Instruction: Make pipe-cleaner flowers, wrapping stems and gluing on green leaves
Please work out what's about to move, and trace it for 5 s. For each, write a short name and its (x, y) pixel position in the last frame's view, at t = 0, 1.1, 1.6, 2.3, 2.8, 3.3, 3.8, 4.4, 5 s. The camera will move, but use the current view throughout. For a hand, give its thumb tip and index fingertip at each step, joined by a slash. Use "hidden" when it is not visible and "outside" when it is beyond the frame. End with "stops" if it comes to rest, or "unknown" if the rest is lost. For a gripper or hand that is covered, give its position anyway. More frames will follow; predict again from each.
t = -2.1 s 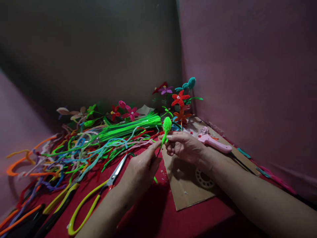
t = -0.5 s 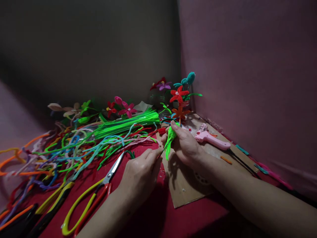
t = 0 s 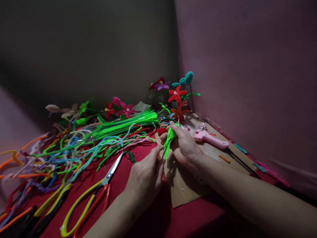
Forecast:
green pipe-cleaner bud on a stem: (172, 133) (172, 134) (173, 135) (169, 133) (161, 129) (161, 130) (158, 130) (158, 130) (161, 129)
left hand: (163, 160)/(165, 147) (167, 156)/(171, 150) (166, 159)/(170, 150) (167, 150)/(168, 155) (161, 146)/(156, 154) (161, 148)/(159, 143) (158, 147)/(160, 154) (157, 147)/(157, 142) (154, 148)/(159, 138)
right hand: (172, 121)/(169, 128) (175, 119)/(170, 130) (171, 121)/(171, 129) (166, 127)/(168, 132) (156, 139)/(155, 141) (157, 140)/(156, 139) (156, 142)/(154, 141) (156, 139)/(155, 142) (157, 138)/(161, 149)

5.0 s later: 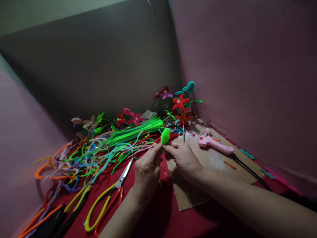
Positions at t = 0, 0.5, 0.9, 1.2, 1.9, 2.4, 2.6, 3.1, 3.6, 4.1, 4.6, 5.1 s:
green pipe-cleaner bud on a stem: (165, 137) (163, 134) (160, 131) (160, 132) (160, 139) (160, 140) (161, 140) (161, 141) (158, 140) (161, 141) (162, 141) (163, 146)
left hand: (161, 154)/(165, 145) (161, 153)/(162, 144) (159, 147)/(158, 141) (155, 150)/(156, 152) (152, 159)/(157, 163) (155, 159)/(156, 162) (154, 159)/(156, 161) (151, 158)/(153, 165) (153, 164)/(160, 153) (154, 162)/(160, 152) (158, 160)/(162, 157) (159, 162)/(158, 162)
right hand: (162, 145)/(166, 155) (161, 143)/(164, 152) (158, 140)/(157, 146) (155, 143)/(155, 143) (154, 149)/(151, 149) (153, 153)/(155, 153) (153, 153)/(159, 153) (153, 155)/(158, 156) (154, 152)/(155, 156) (154, 156)/(151, 157) (160, 154)/(154, 166) (159, 151)/(163, 136)

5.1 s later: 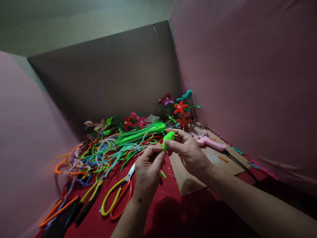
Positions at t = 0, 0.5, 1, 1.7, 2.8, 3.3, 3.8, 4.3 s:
green pipe-cleaner bud on a stem: (168, 139) (168, 140) (166, 139) (160, 137) (148, 138) (161, 144) (161, 146) (156, 143)
tape roll with white perforated core: (201, 170) (201, 170) (201, 170) (201, 170) (198, 169) (185, 162) (170, 161) (170, 162)
left hand: (166, 152)/(165, 152) (168, 151)/(165, 154) (165, 149)/(162, 155) (160, 144)/(156, 150) (151, 145)/(147, 151) (161, 152)/(164, 152) (162, 154)/(165, 154) (159, 150)/(159, 151)
right hand: (166, 142)/(168, 132) (164, 144)/(166, 141) (164, 146)/(162, 137) (156, 135)/(155, 133) (203, 177)/(194, 161) (190, 169)/(185, 148) (178, 166)/(171, 149) (173, 160)/(166, 161)

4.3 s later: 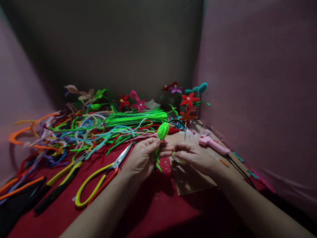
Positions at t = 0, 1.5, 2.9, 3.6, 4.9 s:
green pipe-cleaner bud on a stem: (163, 132) (167, 135) (175, 143) (177, 138) (174, 139)
left hand: (164, 140)/(164, 142) (167, 145)/(162, 148) (171, 148)/(169, 157) (167, 145)/(167, 149) (169, 147)/(165, 157)
right hand: (176, 155)/(168, 155) (167, 145)/(165, 153) (168, 151)/(167, 151) (169, 145)/(171, 149) (167, 148)/(168, 151)

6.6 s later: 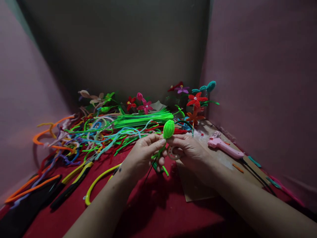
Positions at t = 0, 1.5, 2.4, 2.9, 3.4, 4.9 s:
green pipe-cleaner bud on a stem: (168, 130) (174, 131) (175, 133) (176, 136) (176, 133) (176, 131)
tape roll with white perforated core: (175, 151) (181, 146) (181, 148) (183, 154) (182, 152) (183, 151)
left hand: (167, 141)/(167, 143) (170, 143)/(169, 145) (171, 143)/(169, 150) (172, 147)/(170, 154) (174, 147)/(170, 151) (173, 148)/(171, 155)
right hand: (166, 142)/(165, 145) (174, 138)/(168, 138) (176, 140)/(167, 138) (175, 144)/(168, 146) (175, 142)/(171, 144) (177, 141)/(174, 148)

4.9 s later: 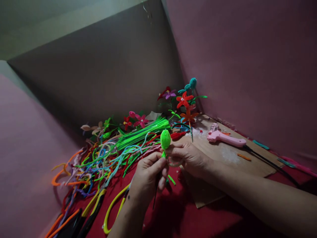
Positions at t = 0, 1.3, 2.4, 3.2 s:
left hand: (167, 158)/(166, 165) (166, 160)/(168, 158) (170, 157)/(170, 163) (166, 156)/(165, 162)
right hand: (166, 151)/(167, 158) (166, 149)/(168, 152) (167, 149)/(168, 149) (165, 156)/(166, 155)

